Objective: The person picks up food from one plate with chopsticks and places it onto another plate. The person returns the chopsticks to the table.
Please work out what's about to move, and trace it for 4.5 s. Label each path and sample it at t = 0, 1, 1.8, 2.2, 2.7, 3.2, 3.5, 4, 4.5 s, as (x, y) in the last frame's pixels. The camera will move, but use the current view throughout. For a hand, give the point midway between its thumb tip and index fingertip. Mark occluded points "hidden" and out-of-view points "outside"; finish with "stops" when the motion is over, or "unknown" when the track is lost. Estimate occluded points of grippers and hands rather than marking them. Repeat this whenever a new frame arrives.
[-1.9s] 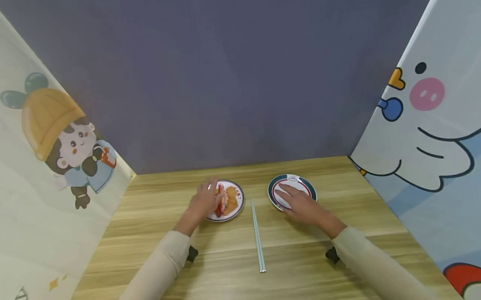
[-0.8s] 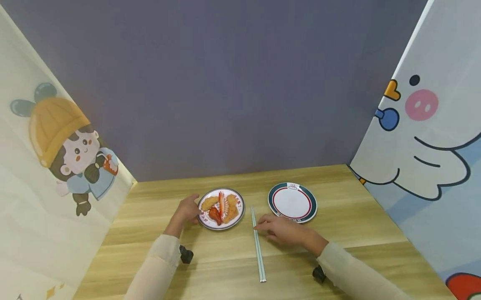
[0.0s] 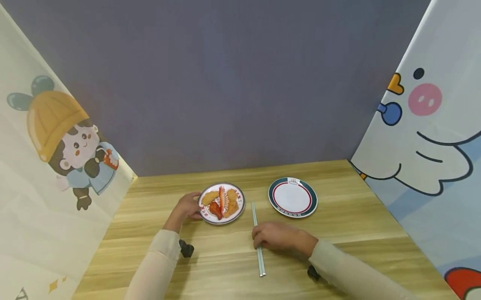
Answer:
pale green chopsticks: (258, 240) (258, 237) (257, 205) (261, 199) (259, 206) (263, 206) (267, 207) (267, 206) (267, 200)
right hand: (260, 250) (257, 244) (260, 210) (261, 202) (258, 208) (260, 209) (262, 212) (266, 212) (261, 204)

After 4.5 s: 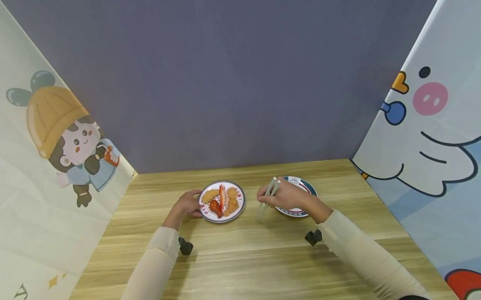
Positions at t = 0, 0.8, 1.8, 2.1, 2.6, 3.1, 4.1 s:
pale green chopsticks: (268, 199) (262, 186) (257, 182) (259, 183) (261, 184) (265, 183) (285, 183)
golden breaded drumstick: (232, 204) (232, 204) (232, 204) (232, 204) (231, 204) (233, 202) (252, 195)
right hand: (261, 203) (257, 185) (254, 179) (256, 179) (260, 179) (265, 176) (290, 173)

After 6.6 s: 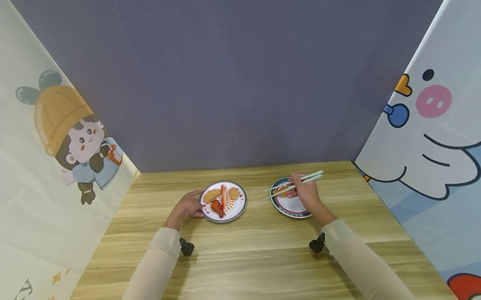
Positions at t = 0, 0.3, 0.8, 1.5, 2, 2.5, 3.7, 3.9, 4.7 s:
pale green chopsticks: (292, 185) (282, 187) (271, 188) (260, 190) (252, 195) (246, 198) (265, 192) (272, 190) (298, 189)
red-brown glazed drumstick: (216, 207) (216, 207) (216, 207) (216, 207) (216, 207) (217, 206) (231, 198) (236, 196) (260, 191)
right hand: (294, 178) (285, 180) (274, 180) (261, 184) (253, 189) (248, 191) (271, 185) (278, 183) (306, 183)

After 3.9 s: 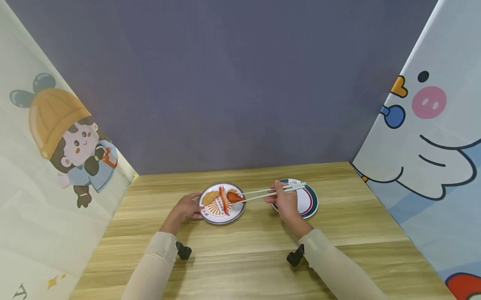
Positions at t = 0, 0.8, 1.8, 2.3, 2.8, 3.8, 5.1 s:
pale green chopsticks: (271, 192) (296, 190) (319, 195) (324, 198) (326, 198) (304, 194) (271, 190)
red-brown glazed drumstick: (234, 197) (258, 193) (279, 197) (282, 200) (288, 204) stops
right hand: (276, 185) (304, 184) (325, 189) (330, 192) (333, 191) (309, 187) (275, 183)

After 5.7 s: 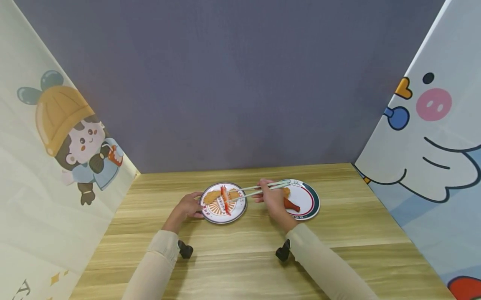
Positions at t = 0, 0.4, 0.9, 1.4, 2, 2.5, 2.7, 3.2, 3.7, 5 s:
pale green chopsticks: (259, 189) (252, 190) (246, 189) (241, 189) (243, 190) (244, 191) (246, 190) (253, 188) (261, 189) (293, 185)
long golden breaded food piece: (212, 197) (212, 197) (212, 197) (212, 197) (211, 197) (212, 198) (214, 196) (219, 194) (226, 193) (254, 183)
right hand: (261, 183) (253, 183) (247, 182) (242, 181) (247, 184) (250, 184) (252, 184) (260, 182) (268, 182) (300, 180)

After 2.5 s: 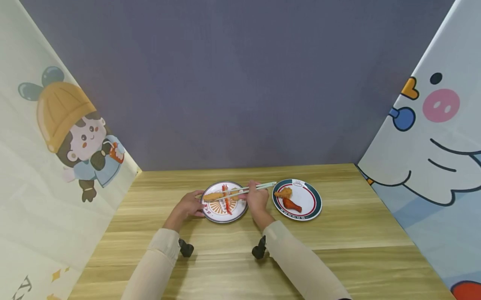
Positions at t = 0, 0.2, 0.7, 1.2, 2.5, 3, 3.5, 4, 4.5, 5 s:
pale green chopsticks: (246, 190) (247, 189) (254, 188) (263, 188) (295, 185) (309, 184) (319, 186) (328, 188) (336, 191) (324, 189)
long golden breaded food piece: (213, 197) (215, 195) (220, 193) (227, 192) (256, 183) (269, 180) (280, 180) (285, 180) (293, 189) (293, 189)
right hand: (252, 184) (254, 183) (262, 182) (270, 182) (303, 180) (319, 180) (329, 182) (339, 185) (344, 188) (332, 185)

